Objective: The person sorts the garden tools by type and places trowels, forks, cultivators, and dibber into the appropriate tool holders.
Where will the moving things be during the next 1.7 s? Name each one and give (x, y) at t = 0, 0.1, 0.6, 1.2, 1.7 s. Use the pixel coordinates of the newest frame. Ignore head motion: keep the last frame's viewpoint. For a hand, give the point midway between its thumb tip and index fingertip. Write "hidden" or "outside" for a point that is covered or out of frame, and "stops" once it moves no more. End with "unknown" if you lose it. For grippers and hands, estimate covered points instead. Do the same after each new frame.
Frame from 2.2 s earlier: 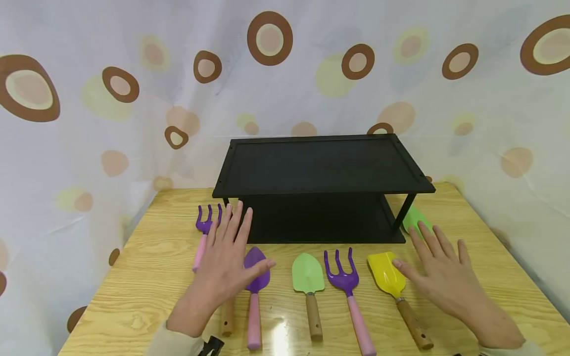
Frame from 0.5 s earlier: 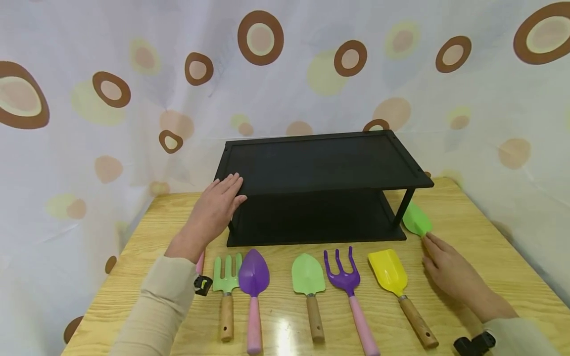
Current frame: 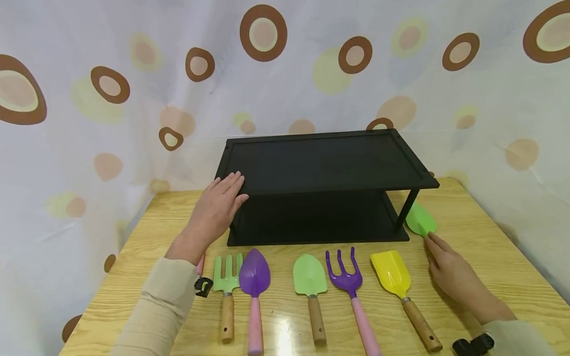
green trowel with yellow and blue handle: (429, 233) (429, 234) (428, 233) (431, 221) (440, 209)
right hand: (428, 243) (428, 243) (427, 242) (435, 233) (443, 220)

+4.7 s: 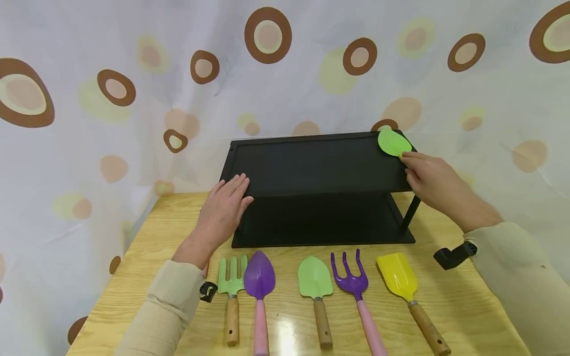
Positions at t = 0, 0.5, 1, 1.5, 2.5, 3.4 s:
right hand: (404, 165) (401, 162) (413, 162) (428, 169) (443, 209) (432, 254)

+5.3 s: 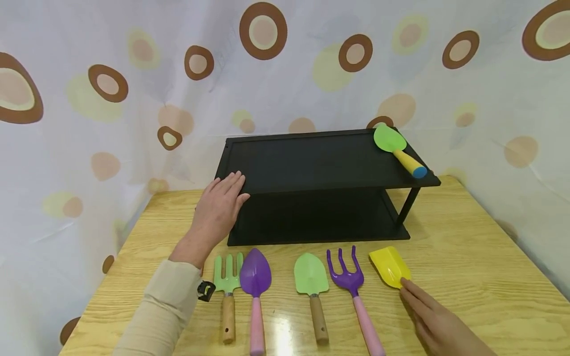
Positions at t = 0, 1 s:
yellow shovel with wooden handle: (403, 287) (408, 267)
right hand: (405, 297) (414, 278)

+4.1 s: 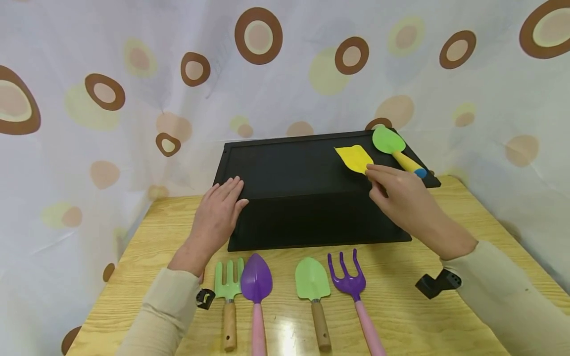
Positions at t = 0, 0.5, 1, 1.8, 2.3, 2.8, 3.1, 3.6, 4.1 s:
yellow shovel with wooden handle: (370, 172) (362, 166) (352, 162) (344, 155) stops
right hand: (371, 179) (365, 175) (355, 171) (345, 168) (342, 159) (349, 160) (359, 173) (378, 208) (383, 236)

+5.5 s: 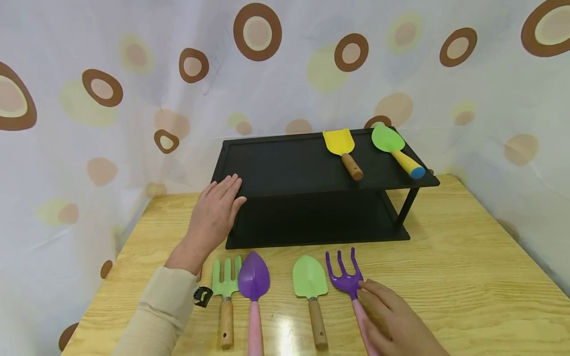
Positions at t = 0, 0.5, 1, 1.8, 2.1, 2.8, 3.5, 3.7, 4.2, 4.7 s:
purple cultivator with pink handle: (354, 299) (354, 299) (357, 289) (357, 283) (361, 272) (373, 241) (379, 223) (380, 219) (375, 211) (373, 210)
right hand: (361, 301) (352, 316) (360, 306) (364, 301) (367, 285) (378, 256) (384, 236) (384, 232) (377, 223) (374, 221)

